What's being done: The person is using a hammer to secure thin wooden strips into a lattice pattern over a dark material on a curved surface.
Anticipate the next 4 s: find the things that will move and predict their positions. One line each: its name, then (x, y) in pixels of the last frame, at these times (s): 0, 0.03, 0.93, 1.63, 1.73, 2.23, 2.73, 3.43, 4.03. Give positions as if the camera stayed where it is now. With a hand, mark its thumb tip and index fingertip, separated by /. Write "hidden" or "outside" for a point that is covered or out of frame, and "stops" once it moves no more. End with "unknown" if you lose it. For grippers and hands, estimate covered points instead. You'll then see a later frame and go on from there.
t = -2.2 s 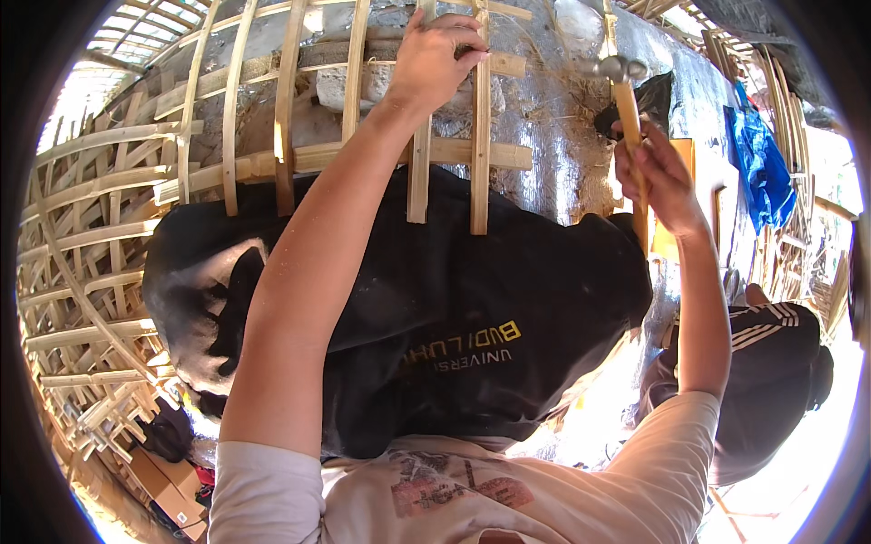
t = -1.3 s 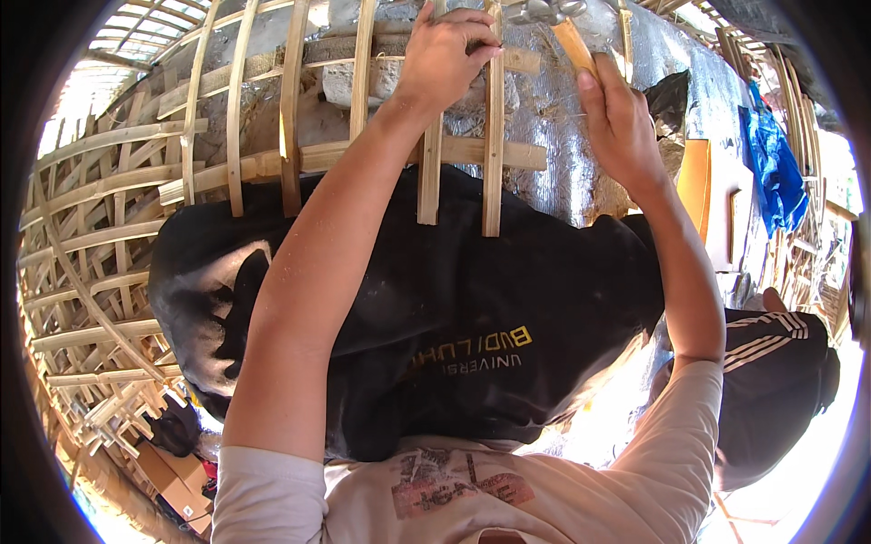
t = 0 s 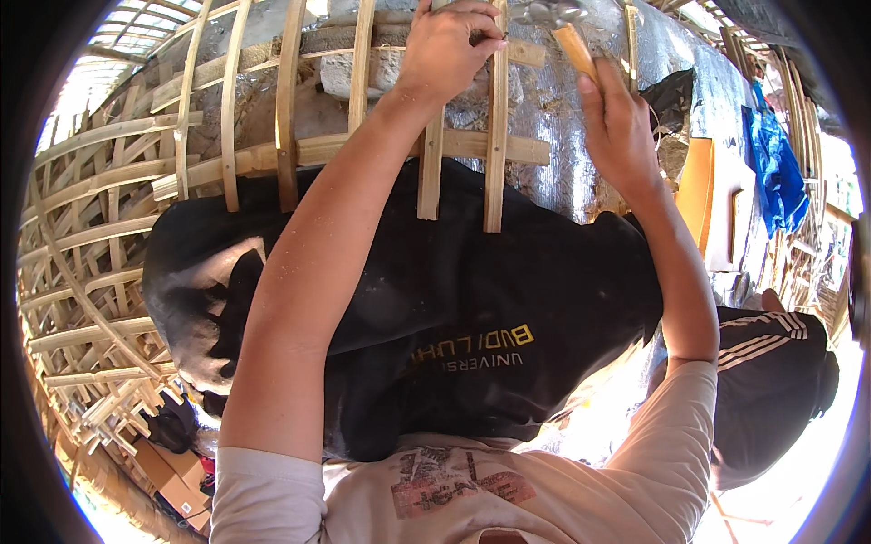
claw hammer with wooden handle: (582, 64) (579, 67) (581, 66) (573, 71) (570, 74) (584, 77) (555, 81) (550, 86) (580, 62)
bamboo strip lattice panel: (354, 49) (354, 49) (354, 49) (354, 49) (354, 49) (354, 49) (356, 34) (355, 30) (352, 43)
left hand: (496, 41)/(494, 32) (496, 40)/(493, 31) (499, 42)/(494, 36) (500, 40)/(496, 33) (498, 44)/(492, 36) (502, 53)/(497, 27) (501, 52)/(502, 14) (506, 69)/(503, 16) (517, 77)/(499, 18)
right hand: (580, 77)/(588, 78) (577, 79)/(585, 79) (577, 78)/(586, 78) (575, 81)/(584, 76) (571, 85)/(580, 83) (533, 95)/(577, 91) (502, 110)/(550, 90) (498, 112)/(544, 90) (576, 74)/(585, 73)

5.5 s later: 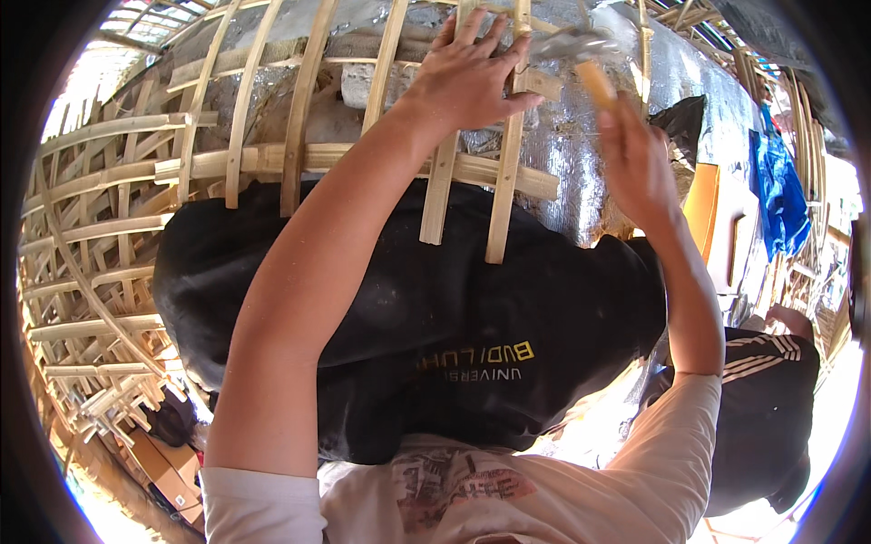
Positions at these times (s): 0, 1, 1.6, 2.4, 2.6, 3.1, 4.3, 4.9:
claw hammer with wooden handle: (603, 98) (609, 96) (588, 92) (595, 87) (577, 95) (564, 109) (591, 94) (650, 58)
right hand: (597, 111)/(604, 111) (596, 107)/(605, 109) (597, 110)/(603, 98) (535, 110)/(587, 104) (514, 133)/(574, 114) (507, 143)/(563, 127) (591, 108)/(597, 108) (638, 80)/(639, 86)

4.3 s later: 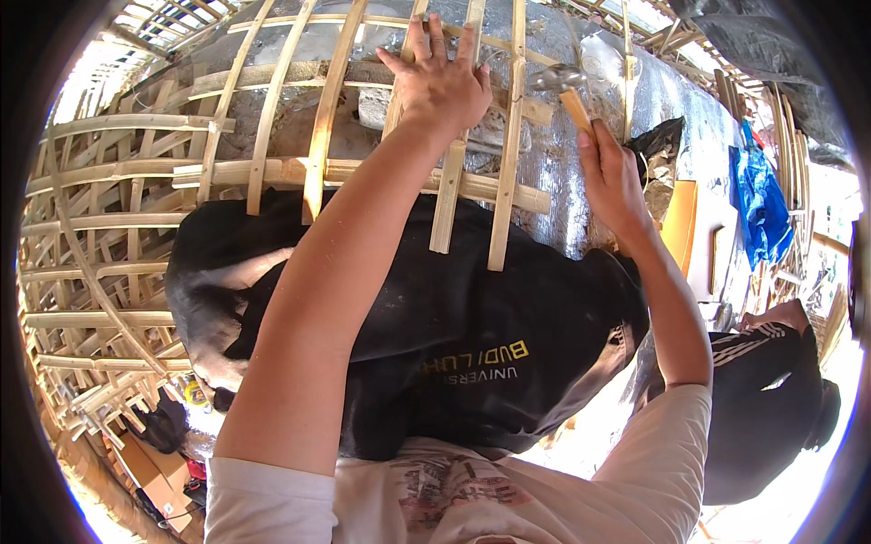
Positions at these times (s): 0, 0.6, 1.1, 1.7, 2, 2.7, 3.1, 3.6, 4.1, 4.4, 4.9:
claw hammer with wooden handle: (582, 122) (634, 91) (641, 119) (624, 110) (620, 96) (678, 120) (579, 131) (618, 101) (655, 155) (597, 142) (578, 150)
right hand: (582, 135)/(588, 135) (623, 111)/(623, 115) (615, 130)/(614, 139) (605, 119)/(606, 123) (601, 114)/(605, 129) (627, 118)/(617, 134) (590, 127)/(594, 140) (611, 111)/(604, 123) (657, 122)/(642, 149) (548, 138)/(589, 148) (534, 136)/(569, 159)

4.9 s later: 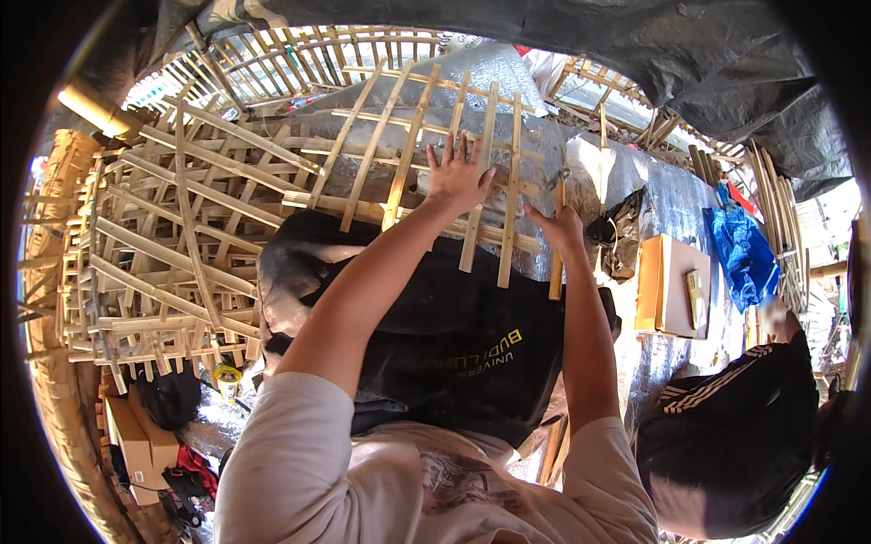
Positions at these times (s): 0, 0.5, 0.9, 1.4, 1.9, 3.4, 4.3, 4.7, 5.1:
claw hammer with wooden handle: (559, 218) (565, 234) (573, 227) (569, 225) (564, 231) (610, 222) (592, 207) (577, 223) (574, 230)
left hand: (490, 169)/(476, 135) (391, 219)/(394, 194) (390, 240)/(386, 208) (407, 247)/(405, 214) (400, 245)/(397, 214) (423, 180)/(396, 159) (415, 180)/(401, 177) stops
right hand: (528, 209)/(554, 226) (565, 205)/(564, 212) (578, 212)/(582, 214) (579, 205)/(579, 208) (577, 206)/(577, 211) (607, 206)/(609, 212) (597, 196)/(587, 183) (571, 217)/(571, 223) (566, 228)/(570, 233)

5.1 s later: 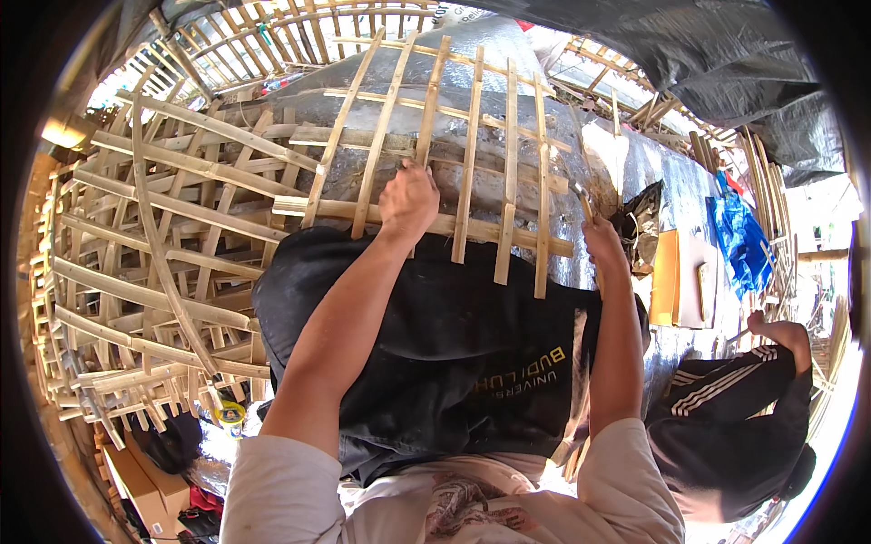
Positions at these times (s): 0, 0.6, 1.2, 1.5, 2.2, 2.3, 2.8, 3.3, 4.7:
claw hammer with wooden handle: (592, 224) (584, 231) (658, 219) (715, 249) (660, 222) (662, 222) (653, 218) (650, 219) (645, 225)
bamboo strip lattice panel: (441, 144) (441, 149) (459, 137) (496, 146) (537, 158) (540, 160) (541, 160) (544, 164) (524, 150)
left hand: (428, 171)/(408, 170) (427, 169)/(409, 173) (443, 167)/(423, 173) (480, 171)/(460, 174) (531, 192)/(511, 186) (531, 197)/(510, 189) (535, 198)/(506, 174) (540, 185)/(519, 154) (524, 117)/(482, 117)
right hand: (585, 223)/(587, 226) (576, 218)/(575, 220) (655, 215)/(655, 215) (711, 243)/(709, 237) (659, 219)/(673, 213) (655, 218)/(668, 213) (650, 215)/(659, 210) (647, 215)/(654, 211) (640, 219)/(647, 213)

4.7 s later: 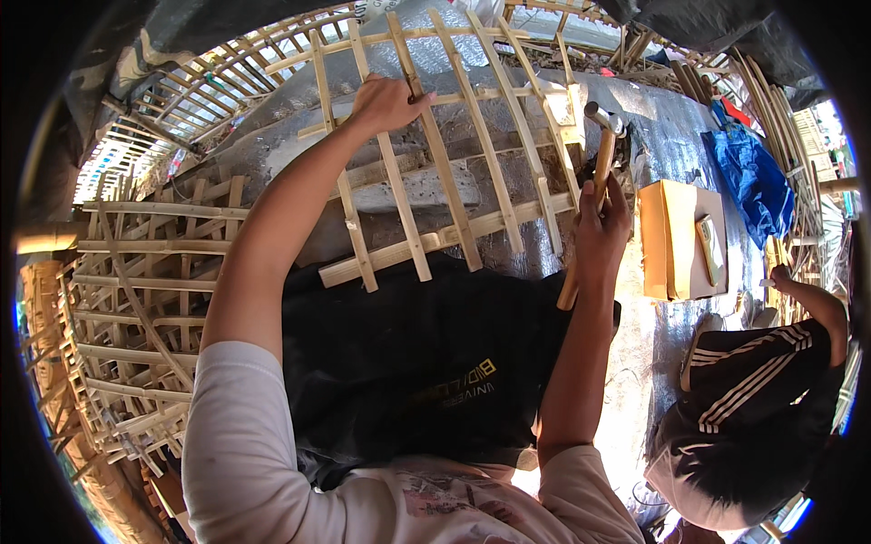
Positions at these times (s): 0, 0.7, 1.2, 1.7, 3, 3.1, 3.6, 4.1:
claw hammer with wooden handle: (597, 188) (620, 193) (616, 192) stops
bamboo strip lattice panel: (438, 136) (318, 96) (339, 106) (323, 95) (301, 218) (290, 219) (304, 240) (298, 266)
left hand: (433, 100)/(391, 114) (310, 98)/(291, 105) (335, 107)/(327, 114) (318, 88)/(320, 101) (334, 159)/(338, 173) (326, 157)/(330, 176) (340, 198)/(342, 208) (340, 221)/(307, 195)
right hand: (586, 183)/(600, 172) (613, 184)/(619, 174) (610, 186)/(616, 176) (598, 180)/(614, 169) (600, 178)/(613, 170) (603, 178)/(616, 169) (599, 183)/(610, 174) (600, 187)/(610, 176)

